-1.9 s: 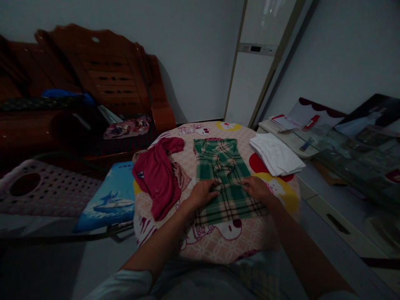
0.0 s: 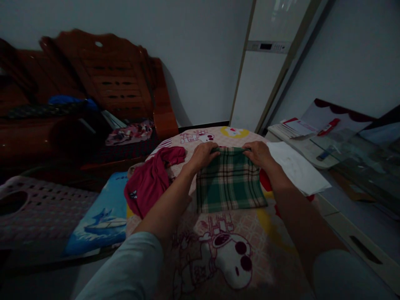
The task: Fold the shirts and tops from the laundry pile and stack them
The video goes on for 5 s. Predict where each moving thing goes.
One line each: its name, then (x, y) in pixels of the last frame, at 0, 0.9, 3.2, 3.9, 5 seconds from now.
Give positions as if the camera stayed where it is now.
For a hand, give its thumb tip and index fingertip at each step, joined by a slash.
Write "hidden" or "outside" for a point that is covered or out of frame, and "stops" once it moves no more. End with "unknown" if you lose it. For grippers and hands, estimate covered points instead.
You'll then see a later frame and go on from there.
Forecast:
green plaid shirt: (229, 177) (224, 171) (231, 197) stops
left hand: (218, 154)/(217, 151) (219, 177)/(219, 167) (221, 210)/(227, 202) (233, 190)/(235, 179) (201, 170)/(203, 166)
right hand: (244, 153)/(241, 152) (237, 172)/(236, 166) (266, 200)/(264, 205) (247, 164)/(247, 165) (248, 166)/(244, 163)

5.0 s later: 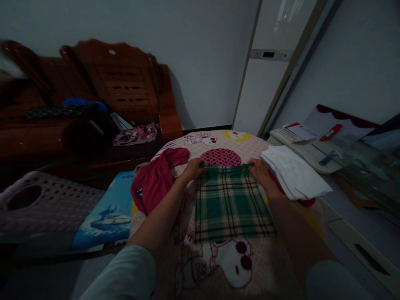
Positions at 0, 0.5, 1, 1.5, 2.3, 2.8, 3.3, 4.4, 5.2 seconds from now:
green plaid shirt: (231, 200) (233, 212) stops
left hand: (204, 171)/(206, 167) (204, 215)/(212, 214) (204, 221)/(212, 220) (222, 214)/(227, 201) (200, 190)/(204, 188) (201, 189)/(199, 192) (201, 189)/(201, 190) (205, 199)/(204, 195) (206, 195)/(203, 195)
right hand: (250, 168)/(245, 165) (266, 210)/(258, 206) (271, 218)/(261, 214) (254, 209)/(248, 198) (265, 195)/(261, 195) (260, 191)/(259, 193) (260, 192)/(259, 195) (257, 195)/(255, 191) (261, 193)/(257, 187)

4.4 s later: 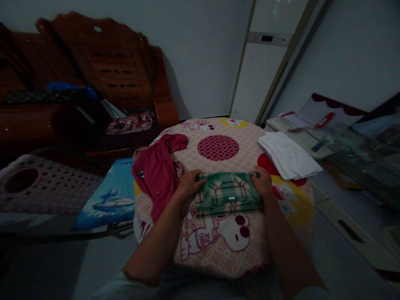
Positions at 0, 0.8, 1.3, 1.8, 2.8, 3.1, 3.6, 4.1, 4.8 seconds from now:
green plaid shirt: (229, 193) (230, 193) (229, 192) (254, 162) (297, 151) (293, 154) stops
magenta top: (157, 172) (157, 172) (157, 172) (157, 172) (157, 172) (157, 172) (157, 172) (155, 169) (184, 176)
left hand: (205, 180)/(203, 177) (205, 177)/(203, 178) (204, 180)/(203, 179) (223, 147)/(224, 146) unknown
right hand: (254, 177)/(251, 173) (257, 175)/(253, 170) (257, 173)/(255, 170) (294, 169)/(294, 166) (323, 161)/(336, 162) (304, 163)/(322, 154) (243, 170)/(242, 162) (241, 173)/(239, 168) (243, 173)/(240, 169)

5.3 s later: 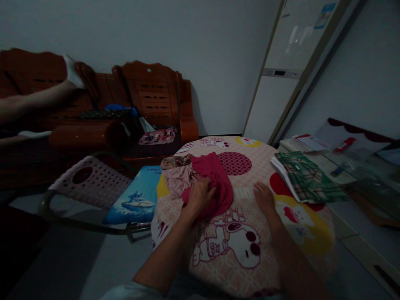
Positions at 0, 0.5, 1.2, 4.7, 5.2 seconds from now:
magenta top: (212, 183) (221, 200) (223, 202) (242, 196) (241, 196)
left hand: (213, 190)/(211, 188) (227, 191)/(230, 188) (210, 175)/(219, 168) (245, 226)/(244, 228) (245, 226)/(241, 228)

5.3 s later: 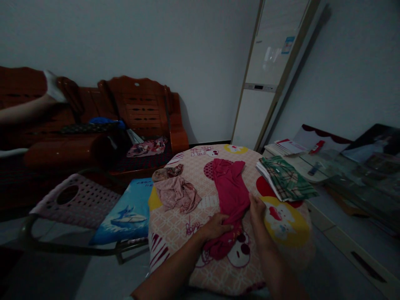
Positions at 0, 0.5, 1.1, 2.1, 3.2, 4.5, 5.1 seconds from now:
magenta top: (230, 202) (222, 211) (219, 211) (215, 206) (225, 182) (223, 180) (224, 179)
pale pink patterned garment: (176, 190) (176, 190) (176, 190) (176, 190) (176, 190) hidden (164, 187)
left hand: (235, 228)/(233, 231) (219, 204)/(214, 215) (215, 188)/(218, 183) (190, 176)/(186, 176) unknown

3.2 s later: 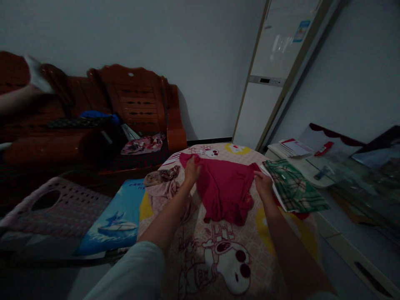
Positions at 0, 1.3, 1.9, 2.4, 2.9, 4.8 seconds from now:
magenta top: (225, 187) (223, 185) (224, 184) (225, 191) (224, 192) (224, 205)
right hand: (255, 176)/(253, 172) (240, 209)/(240, 206) (241, 211)/(240, 208) (267, 211)/(266, 209) (264, 211)/(266, 210) (232, 214)/(230, 217)

